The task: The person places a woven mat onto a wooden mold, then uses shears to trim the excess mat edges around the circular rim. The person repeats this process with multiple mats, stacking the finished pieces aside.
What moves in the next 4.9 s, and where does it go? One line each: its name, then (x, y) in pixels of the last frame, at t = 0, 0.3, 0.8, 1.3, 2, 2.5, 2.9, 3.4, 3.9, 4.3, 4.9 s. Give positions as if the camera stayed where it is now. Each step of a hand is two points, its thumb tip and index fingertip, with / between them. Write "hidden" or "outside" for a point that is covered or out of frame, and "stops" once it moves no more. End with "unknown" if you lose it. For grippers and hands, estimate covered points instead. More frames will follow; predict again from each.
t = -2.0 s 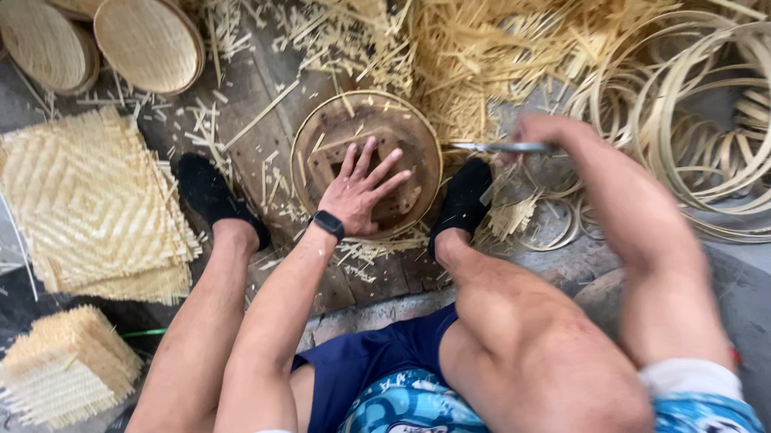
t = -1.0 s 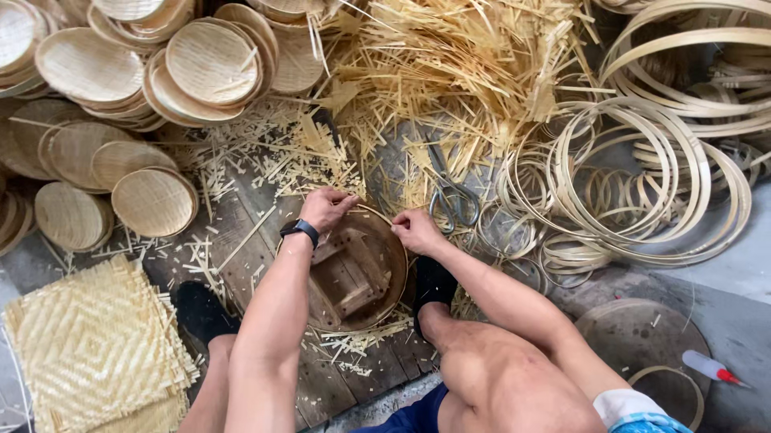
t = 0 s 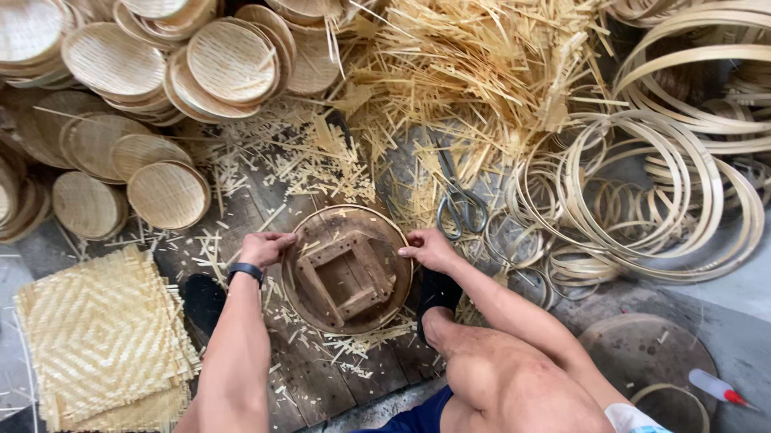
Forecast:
round wooden mold: (348, 269) (354, 262) (351, 246) (351, 245) (325, 230) (409, 247) (411, 271) (356, 226) (334, 234) stops
round woven bamboo tray: (348, 269) (355, 262) (351, 246) (351, 246) (307, 229) (317, 221) (174, 105) hidden hidden hidden hidden
square woven bamboo mat: (105, 333) (105, 333) (105, 333) (105, 333) (105, 333) (105, 333) (105, 333) (105, 333) (105, 333) (62, 364) (130, 366)
left hand: (294, 236)/(290, 237) (294, 239)/(288, 241) (324, 297)/(319, 295) (359, 307)/(348, 308) (311, 297)/(296, 286) (267, 259)/(263, 236) (75, 169)/(128, 153) (215, 265)/(190, 261) (191, 317)/(167, 332) (96, 359)/(99, 364) (166, 399)/(149, 393)
right hand: (401, 253)/(407, 244) (403, 235)/(406, 221) (411, 238)/(411, 235) (413, 246)/(413, 238) (349, 252)/(354, 213) (415, 238)/(401, 236) (429, 256)/(407, 250) (409, 217)/(382, 210) (410, 246)/(410, 253) (407, 260)/(404, 267) (415, 257)/(410, 260)

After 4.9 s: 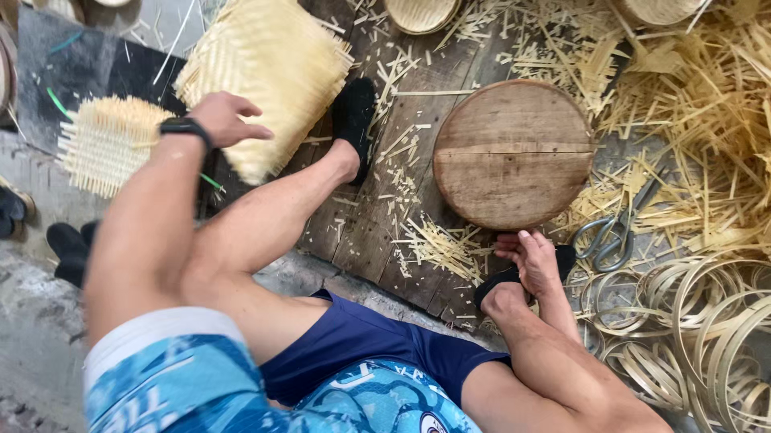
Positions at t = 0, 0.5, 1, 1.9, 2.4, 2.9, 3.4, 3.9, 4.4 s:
square woven bamboo mat: (265, 75) (262, 82) (232, 25) (497, 149) (499, 141) (508, 147) (498, 143) (503, 153) (503, 153)
thin bamboo hoop: hidden hidden hidden hidden hidden hidden hidden (765, 390) outside
left hand: (260, 128)/(248, 109) (313, 138)/(286, 102) (257, 41)/(251, 25) (428, 137)/(421, 129) (430, 142)/(417, 141) (441, 145)/(427, 145) (429, 137)/(420, 130) (426, 133)/(399, 96) (537, 187)/(537, 111)
right hand: (523, 233)/(513, 231) (526, 237)/(517, 231) (527, 226)/(517, 224) (553, 202)/(560, 197) (481, 197)/(501, 159) (483, 201)/(505, 162) (493, 205)/(522, 167) (708, 374)/(717, 376) outside

